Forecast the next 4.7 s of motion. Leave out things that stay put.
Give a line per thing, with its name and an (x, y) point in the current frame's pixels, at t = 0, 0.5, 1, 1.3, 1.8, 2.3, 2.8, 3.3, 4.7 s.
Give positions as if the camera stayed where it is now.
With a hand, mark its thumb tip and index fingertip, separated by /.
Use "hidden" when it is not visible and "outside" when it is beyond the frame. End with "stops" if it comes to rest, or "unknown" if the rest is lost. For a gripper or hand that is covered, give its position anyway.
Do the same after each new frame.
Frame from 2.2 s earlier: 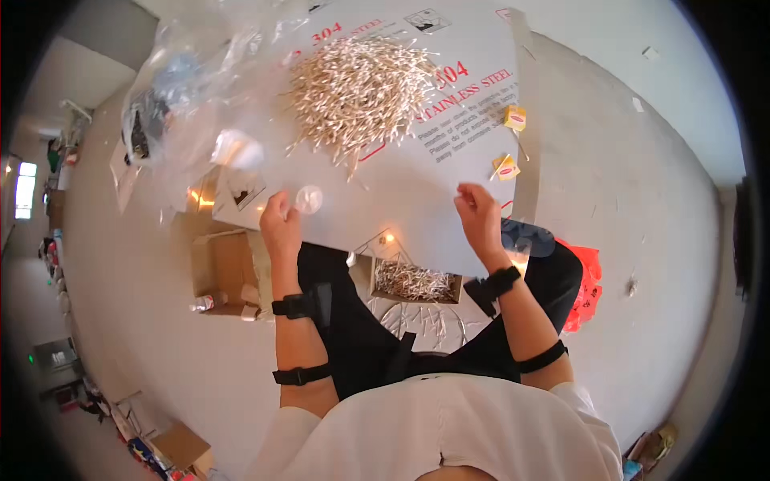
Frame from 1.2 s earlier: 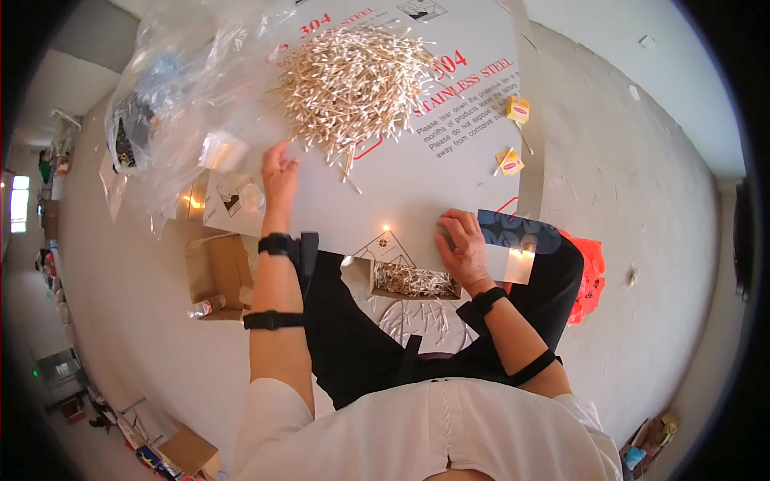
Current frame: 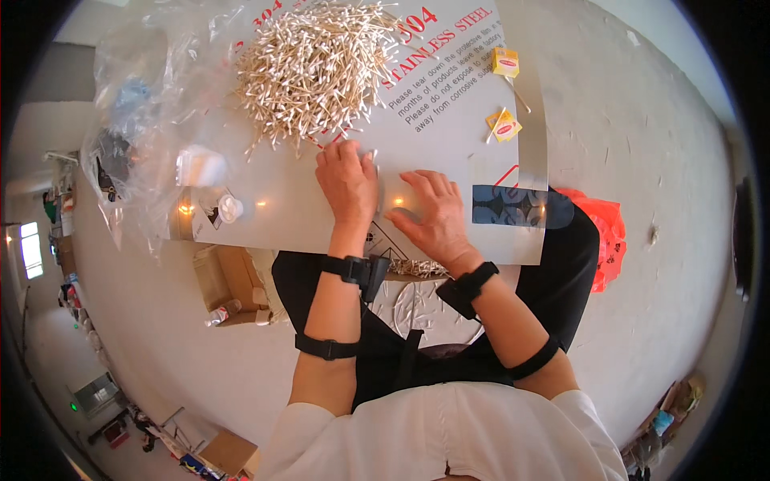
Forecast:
pile of wooden cotton swabs: (314, 70) (312, 68) (323, 74) (315, 81) (317, 85) (315, 81) (318, 78) (317, 78) (306, 62)
left hand: (367, 159)/(356, 145) (345, 127)/(336, 109) (330, 163)/(323, 145) (355, 188)/(345, 164) (358, 195)/(356, 164) (369, 178)/(366, 162) (399, 174)/(395, 154) (359, 174)/(365, 154) (312, 101)/(309, 105)
right hand: (396, 213)/(405, 179) (393, 210)/(399, 171) (419, 186)/(426, 167) (416, 193)/(421, 184) (416, 190)/(424, 178) (404, 198)/(422, 189) (409, 195)/(422, 187) (409, 195)/(426, 193) (407, 196)/(420, 188)

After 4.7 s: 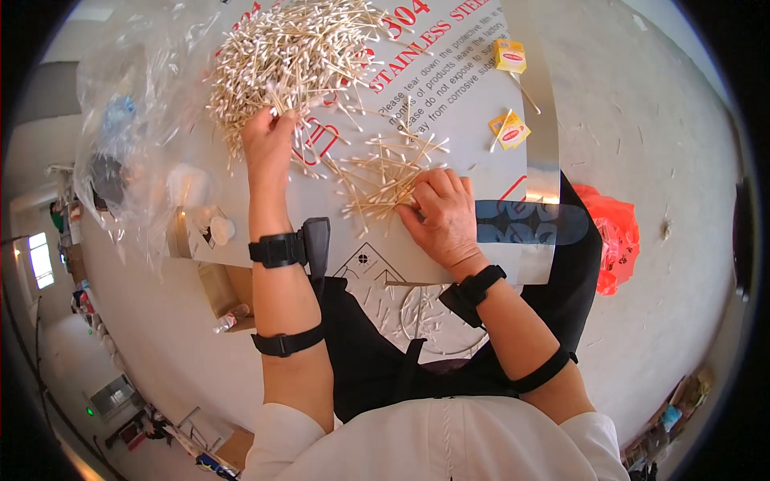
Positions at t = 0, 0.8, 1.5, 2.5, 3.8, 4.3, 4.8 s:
left hand: (297, 111)/(295, 115) (316, 153)/(311, 145) (328, 129)/(335, 110) (328, 178)/(330, 170) (306, 171)/(313, 159) (386, 284)/(382, 270) (359, 181)/(351, 161)

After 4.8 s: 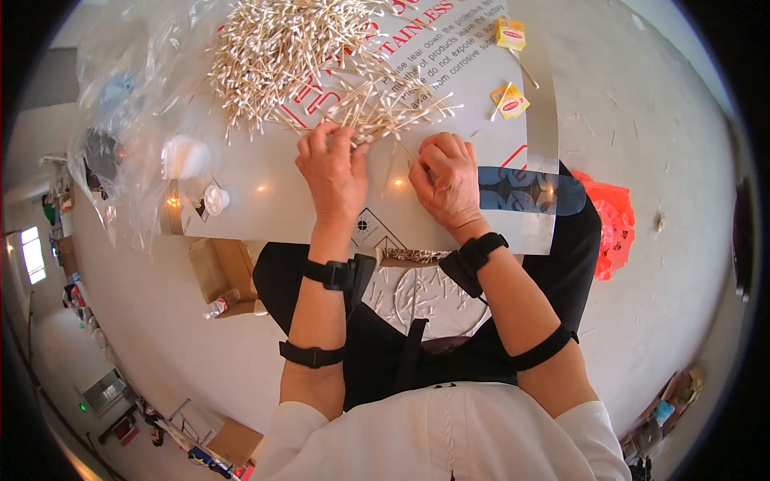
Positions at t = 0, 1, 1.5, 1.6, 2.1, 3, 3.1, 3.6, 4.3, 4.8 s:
pile of wooden cotton swabs: (290, 54) (300, 48) (300, 45) (301, 45) (300, 41) (300, 41) (300, 41) (300, 41) (300, 41) (294, 39)
left hand: (360, 150)/(354, 129) (384, 137)/(371, 122) (372, 97)/(372, 87) (385, 97)/(385, 92) (384, 92)/(380, 98) (384, 138)/(380, 135) (373, 116)/(370, 111) (385, 92)/(385, 87) (393, 101)/(396, 89) (340, 96)/(342, 77)

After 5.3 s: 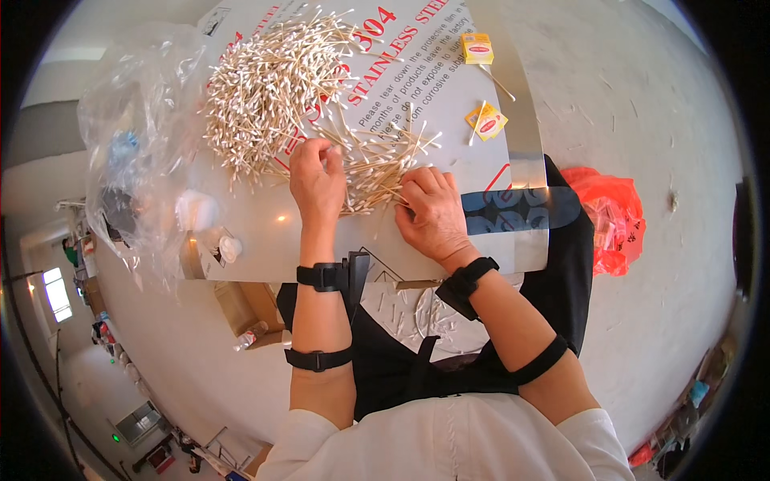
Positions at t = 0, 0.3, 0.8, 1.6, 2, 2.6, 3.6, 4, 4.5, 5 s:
left hand: (335, 150)/(328, 145) (352, 140)/(340, 152) (289, 189)/(282, 178) (313, 169)/(310, 156) (300, 149)/(290, 140) (275, 194)/(268, 178) (278, 178)/(264, 165) (275, 161)/(266, 163) (275, 166)/(258, 153) (299, 165)/(290, 144)

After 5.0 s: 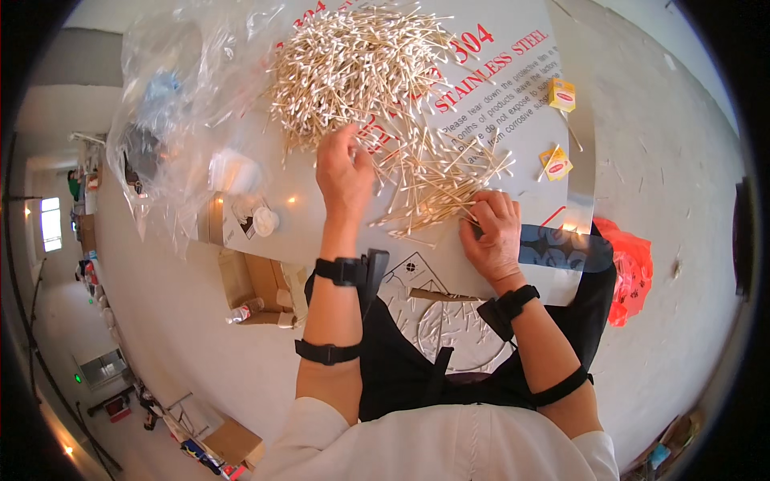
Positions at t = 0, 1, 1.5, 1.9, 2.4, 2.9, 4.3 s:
pile of wooden cotton swabs: (351, 72) (360, 77) (360, 77) (359, 75) (367, 71) stops
left hand: (360, 153)/(356, 130) (385, 198)/(386, 197) (434, 281)/(428, 275) (394, 104)/(394, 94) (422, 103)/(393, 104) (416, 141)/(402, 145) (391, 158)/(380, 134)

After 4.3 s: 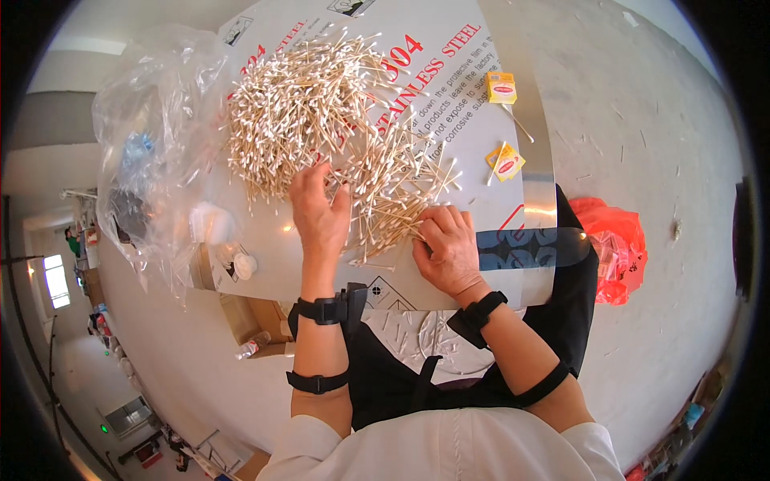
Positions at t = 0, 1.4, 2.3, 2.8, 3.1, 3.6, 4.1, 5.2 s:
left hand: (345, 189)/(329, 168) (308, 164)/(307, 160) (313, 168)/(311, 161) (328, 171)/(322, 172) (319, 168)/(315, 169) (322, 169)/(319, 172) (316, 157)/(310, 157) (306, 161)/(303, 164)

